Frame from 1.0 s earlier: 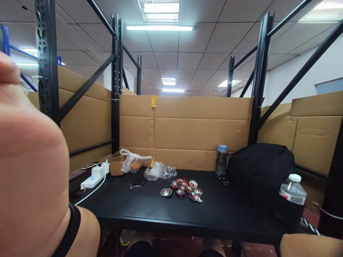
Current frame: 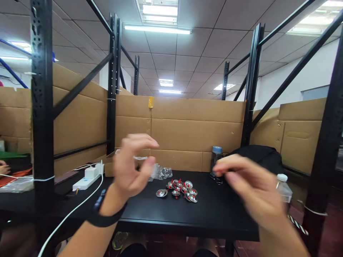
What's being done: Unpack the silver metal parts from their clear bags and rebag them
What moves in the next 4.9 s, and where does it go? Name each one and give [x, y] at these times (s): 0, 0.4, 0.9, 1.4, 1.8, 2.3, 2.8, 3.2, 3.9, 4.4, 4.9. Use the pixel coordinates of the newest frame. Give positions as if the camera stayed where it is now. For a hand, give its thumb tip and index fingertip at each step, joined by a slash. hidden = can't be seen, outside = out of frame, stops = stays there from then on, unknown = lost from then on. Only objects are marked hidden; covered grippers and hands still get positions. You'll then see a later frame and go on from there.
silver metal disc: [161, 193] [163, 193] [167, 194] [170, 193] [171, 193] [171, 194] [180, 195] [204, 199] [206, 199] [206, 199] hidden
silver metal disc: hidden hidden hidden hidden hidden hidden [170, 193] [172, 195] [171, 197] [170, 198] [204, 197]
small red clip: hidden hidden hidden hidden [169, 199] [171, 198] [162, 191] hidden hidden hidden hidden
left hand: [150, 157]/[154, 146] [162, 198]/[167, 195] [167, 198]/[169, 195] [160, 191]/[165, 189] [169, 196]/[172, 199] [171, 201]/[171, 198] [159, 197]/[162, 195] [168, 199]/[174, 193] [170, 194]/[172, 195] [169, 201]/[168, 198] [157, 194]/[161, 193]
right hand: [192, 198]/[190, 187] [189, 204]/[185, 198] [175, 205]/[169, 197] [170, 203]/[170, 191] [171, 201]/[173, 201] [171, 202]/[175, 196] [177, 198]/[178, 194] [204, 201]/[204, 199] [170, 203]/[166, 193] [168, 206]/[168, 195] [204, 199]/[205, 196]

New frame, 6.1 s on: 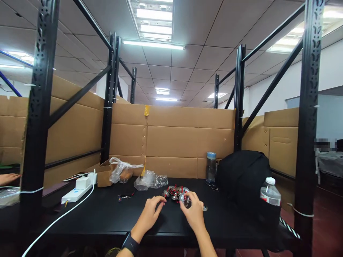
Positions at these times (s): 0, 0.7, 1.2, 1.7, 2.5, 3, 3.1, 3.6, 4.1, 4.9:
silver metal disc: [184, 198] [167, 205] [199, 202] [201, 204] [201, 205] [201, 205] [201, 205] hidden hidden hidden
silver metal disc: hidden hidden [183, 202] [183, 202] [167, 202] [165, 206] [170, 202] [202, 205] stops
silver metal disc: hidden hidden hidden hidden hidden hidden hidden [190, 198] [188, 197] [162, 197]
small red clip: hidden [165, 207] [155, 199] [156, 202] hidden hidden hidden hidden hidden hidden
small red clip: hidden hidden hidden hidden [171, 205] [164, 199] [162, 198] [157, 201] hidden hidden
left hand: [163, 203]/[166, 204] [163, 207]/[165, 208] [152, 201]/[153, 202] [154, 204]/[157, 200] [164, 204]/[168, 201] [164, 205]/[165, 207] [159, 199]/[160, 201] [152, 201]/[152, 203] [154, 201]/[154, 199] [162, 200]/[161, 195]
right hand: [182, 203]/[182, 199] [165, 209]/[168, 204] [199, 203]/[198, 201] [200, 203]/[200, 201] [171, 200]/[169, 201] [169, 204]/[168, 204] [174, 201]/[174, 200] [206, 202]/[205, 202] [191, 199]/[189, 198] [163, 197]/[163, 195]

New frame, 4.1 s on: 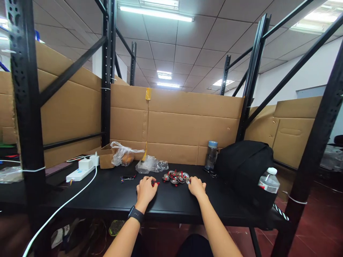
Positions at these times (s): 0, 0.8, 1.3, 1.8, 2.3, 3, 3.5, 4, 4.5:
silver metal disc: [188, 181] [164, 181] [163, 183] [176, 182] [201, 189] stops
silver metal disc: hidden hidden hidden hidden hidden [173, 177] [173, 176] [165, 183] [177, 183]
small red clip: hidden hidden [165, 184] [163, 184] [156, 183] hidden hidden hidden hidden
left hand: [155, 184]/[156, 182] [163, 183]/[163, 178] [164, 186]/[166, 186] [160, 185]/[159, 187] [152, 183]/[155, 182] [158, 183]/[160, 183] [161, 184]/[163, 185] [163, 185]/[164, 185] [155, 182]/[155, 183]
right hand: [191, 184]/[189, 182] [165, 181]/[165, 178] [165, 185]/[165, 183] [175, 184]/[177, 180] [202, 191]/[202, 188] [176, 176]/[175, 177] [175, 175]/[174, 177] [166, 182]/[165, 183] [173, 185]/[176, 182]

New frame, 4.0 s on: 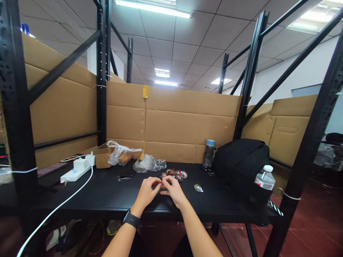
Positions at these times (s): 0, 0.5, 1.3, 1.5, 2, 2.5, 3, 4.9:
silver metal disc: [163, 183] [175, 182] [199, 188] [199, 188] [199, 188] [199, 188] [199, 188] hidden
silver metal disc: hidden hidden hidden [176, 177] [162, 182] [171, 182] [161, 185] [199, 187]
left hand: [160, 184]/[162, 184] [152, 181]/[153, 182] [150, 183]/[153, 182] [152, 184]/[156, 183] [162, 186]/[163, 184] [158, 182]/[158, 184] [161, 185]/[162, 185] unknown
right hand: [163, 181]/[163, 182] [171, 184]/[173, 180] [183, 186]/[181, 181] [176, 184]/[173, 181] [165, 182]/[164, 182] [175, 183]/[174, 182] [164, 185]/[164, 185] [182, 178]/[179, 178]

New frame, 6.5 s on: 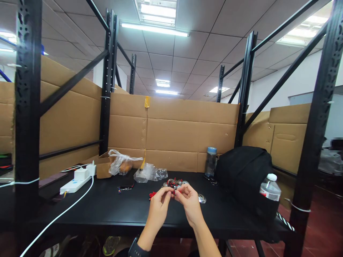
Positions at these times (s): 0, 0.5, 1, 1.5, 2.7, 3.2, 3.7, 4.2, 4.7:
silver metal disc: [176, 189] [177, 193] [179, 195] [199, 198] [198, 197] [202, 201] stops
silver metal disc: hidden hidden hidden [180, 189] [180, 189] [180, 189] [180, 189] [175, 192] [172, 198]
small red clip: [173, 194] [176, 195] [176, 199] [157, 193] hidden hidden hidden hidden hidden
left hand: [173, 193]/[175, 192] [175, 195]/[175, 194] [174, 197]/[174, 197] [154, 193]/[155, 193] [152, 193]/[154, 190] [151, 192]/[153, 189] [151, 193]/[153, 190] [163, 192]/[165, 193] [171, 200]/[172, 200]
right hand: [176, 192]/[179, 191] [174, 201]/[175, 188] [178, 204]/[179, 189] [199, 201]/[199, 197] [201, 204]/[196, 198] [204, 207]/[197, 201] [181, 197]/[178, 189] [177, 189]/[176, 187] [170, 197]/[172, 196]

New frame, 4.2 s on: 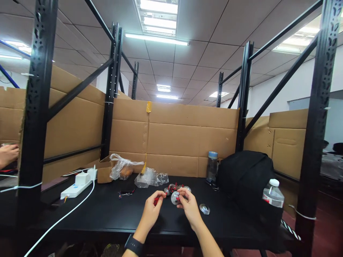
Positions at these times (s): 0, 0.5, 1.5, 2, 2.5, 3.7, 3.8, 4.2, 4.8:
silver metal disc: [176, 198] [173, 203] [196, 200] [204, 208] [205, 208] [205, 208] [205, 208] hidden hidden
silver metal disc: hidden hidden hidden hidden [178, 194] [167, 205] [169, 205] [196, 203] hidden
small red clip: [177, 199] [173, 203] [151, 194] hidden hidden hidden hidden hidden hidden
small red clip: hidden hidden hidden hidden hidden [170, 204] [172, 204] [151, 201] hidden
left hand: [164, 197]/[166, 199] [172, 205]/[173, 206] [149, 197]/[150, 198] [151, 200]/[151, 202] [151, 198]/[151, 199] [168, 206]/[169, 207] [168, 206]/[169, 208] [150, 201]/[150, 202] [148, 200]/[148, 199]
right hand: [178, 195]/[177, 192] [171, 203]/[173, 202] [193, 202]/[194, 198] [202, 206]/[202, 205] [181, 208]/[178, 196] [171, 208]/[170, 200] [169, 214]/[169, 202] [191, 207]/[192, 199] [194, 202]/[194, 193]

